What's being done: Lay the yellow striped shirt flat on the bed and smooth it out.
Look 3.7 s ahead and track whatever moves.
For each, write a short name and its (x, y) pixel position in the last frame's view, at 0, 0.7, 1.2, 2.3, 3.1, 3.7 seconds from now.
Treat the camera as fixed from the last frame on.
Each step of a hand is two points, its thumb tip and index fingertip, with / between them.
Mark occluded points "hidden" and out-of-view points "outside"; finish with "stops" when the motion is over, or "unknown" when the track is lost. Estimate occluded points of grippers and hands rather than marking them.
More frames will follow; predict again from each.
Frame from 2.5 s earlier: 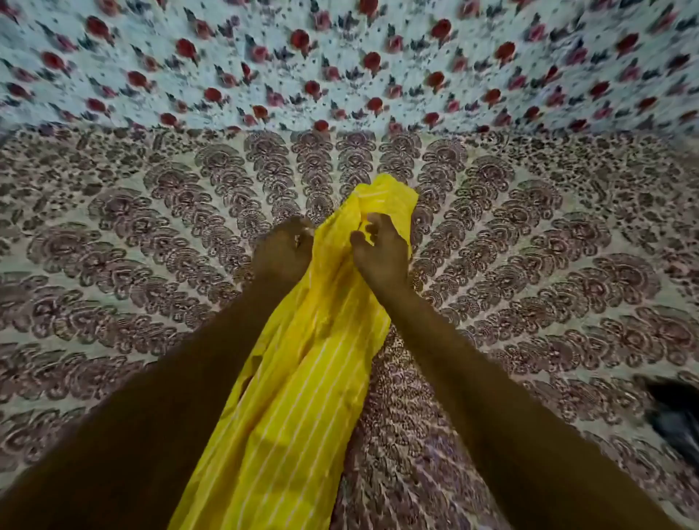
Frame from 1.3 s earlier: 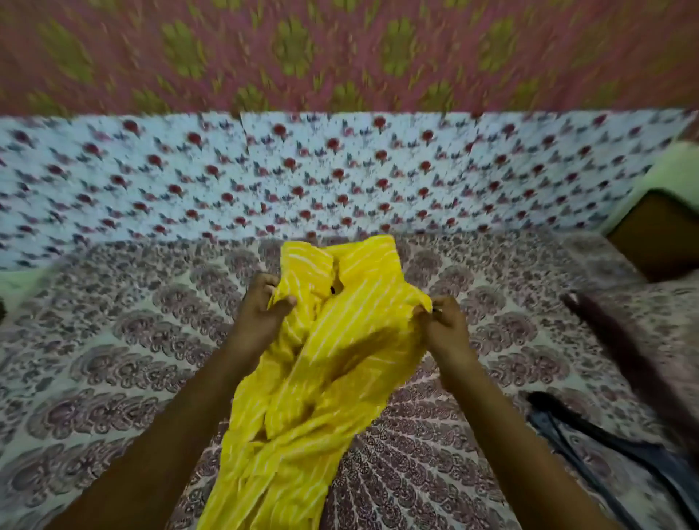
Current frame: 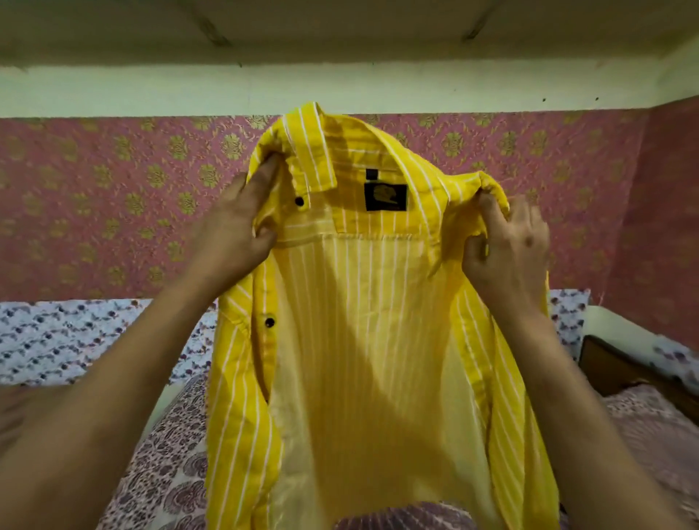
yellow striped shirt: (371, 350) (382, 408) (375, 488) (378, 496) (357, 494) (360, 486)
left hand: (271, 224)/(274, 152) (347, 352)/(342, 324) (356, 445)/(347, 440) (301, 483)/(296, 478) outside outside
right hand: (484, 239)/(486, 196) (415, 355)/(423, 343) (382, 457)/(385, 448) outside/(352, 524) (280, 522)/(283, 517) (277, 523)/outside

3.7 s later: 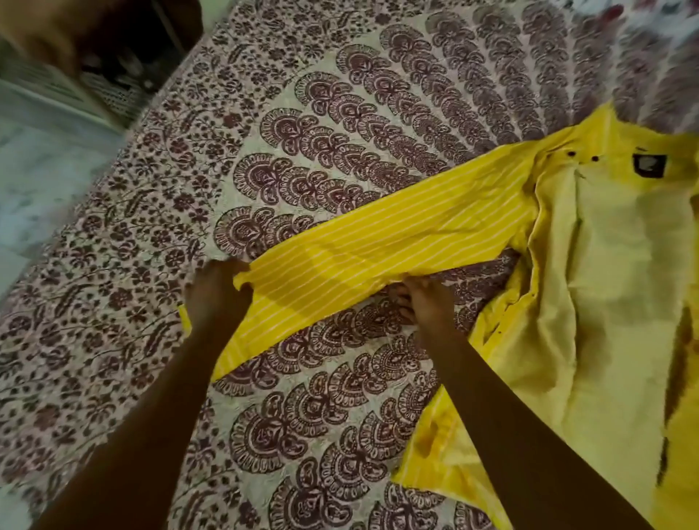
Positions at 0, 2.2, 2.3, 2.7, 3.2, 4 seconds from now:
yellow striped shirt: (601, 317) hidden (568, 281) (591, 309) (577, 321) (576, 314)

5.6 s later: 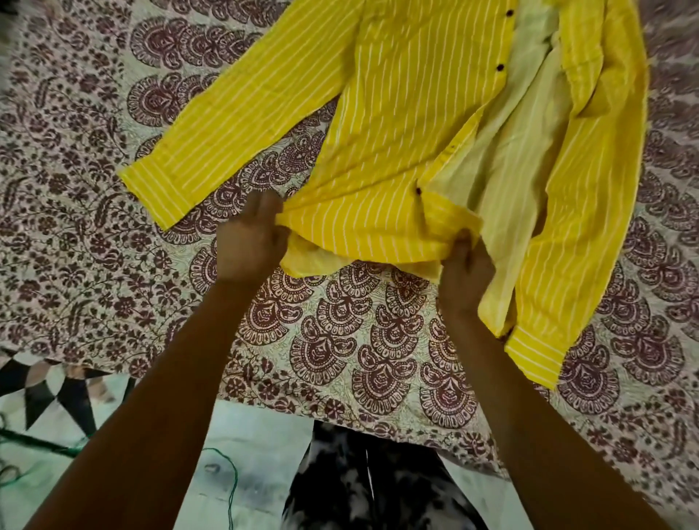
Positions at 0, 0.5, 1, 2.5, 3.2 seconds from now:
yellow striped shirt: (459, 109) (442, 115) (442, 115) (430, 126) (432, 96)
left hand: (274, 222)/(275, 208) (256, 275)/(263, 251) (256, 273)/(258, 274) (318, 7)/(326, 9) outside
right hand: (467, 230)/(451, 245) (436, 303)/(442, 302) (452, 294)/(461, 319) (421, 62)/(427, 66) outside

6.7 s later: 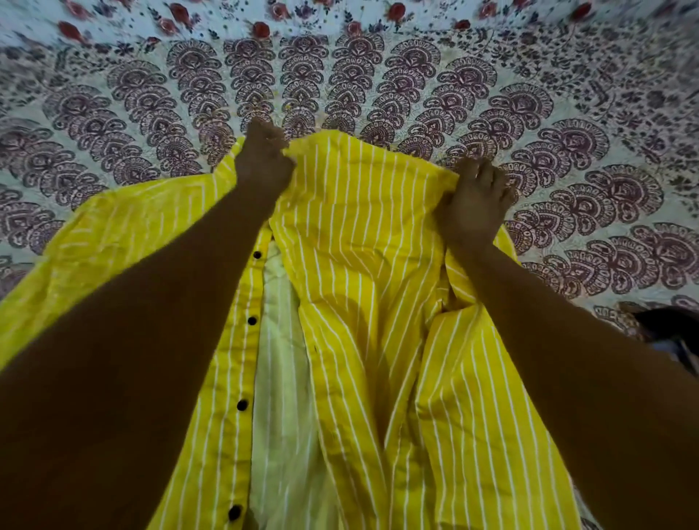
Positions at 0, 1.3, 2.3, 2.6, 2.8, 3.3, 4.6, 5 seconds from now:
yellow striped shirt: (311, 372) (272, 387) (242, 418) (236, 428) (230, 440) (223, 443) (243, 458) (239, 441)
left hand: (290, 167)/(281, 150) (249, 393)/(248, 369) outside outside outside outside outside outside
right hand: (455, 194)/(463, 163) outside/(446, 473) outside outside outside outside outside outside

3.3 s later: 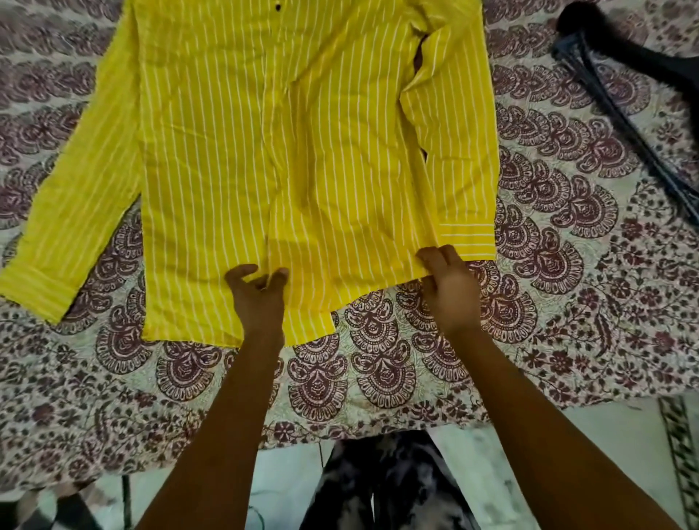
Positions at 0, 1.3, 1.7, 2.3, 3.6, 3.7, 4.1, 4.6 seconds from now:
yellow striped shirt: (278, 137) (292, 155) (286, 155) (297, 161) (328, 150) (328, 150) (323, 116) (319, 104)
left hand: (286, 272)/(257, 268) (301, 297)/(293, 280) (287, 289)/(284, 279) (279, 301)/(287, 284) (279, 13)/(285, 8) outside outside outside
right hand: (429, 278)/(419, 251) (576, 257)/(598, 258) (450, 273)/(468, 265) (468, 290)/(487, 282) outside outside outside outside

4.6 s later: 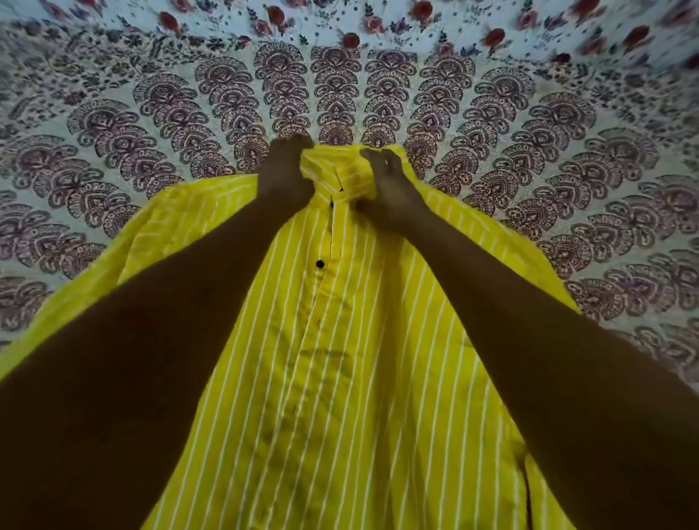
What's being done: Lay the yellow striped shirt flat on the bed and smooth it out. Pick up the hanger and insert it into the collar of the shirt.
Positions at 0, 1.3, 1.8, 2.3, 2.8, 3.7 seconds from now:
yellow striped shirt: (344, 382) (599, 503) (599, 503) (599, 503) (599, 503) (320, 396)
black plastic hanger: hidden outside outside (584, 330) (272, 192) (199, 176)
left hand: (303, 180)/(309, 147) outside outside (698, 453)/(670, 389) (114, 258)/(115, 219) (91, 212)/(92, 189)
right hand: (353, 202)/(362, 151) outside outside outside (437, 417)/(469, 334) (321, 269)/(336, 234)

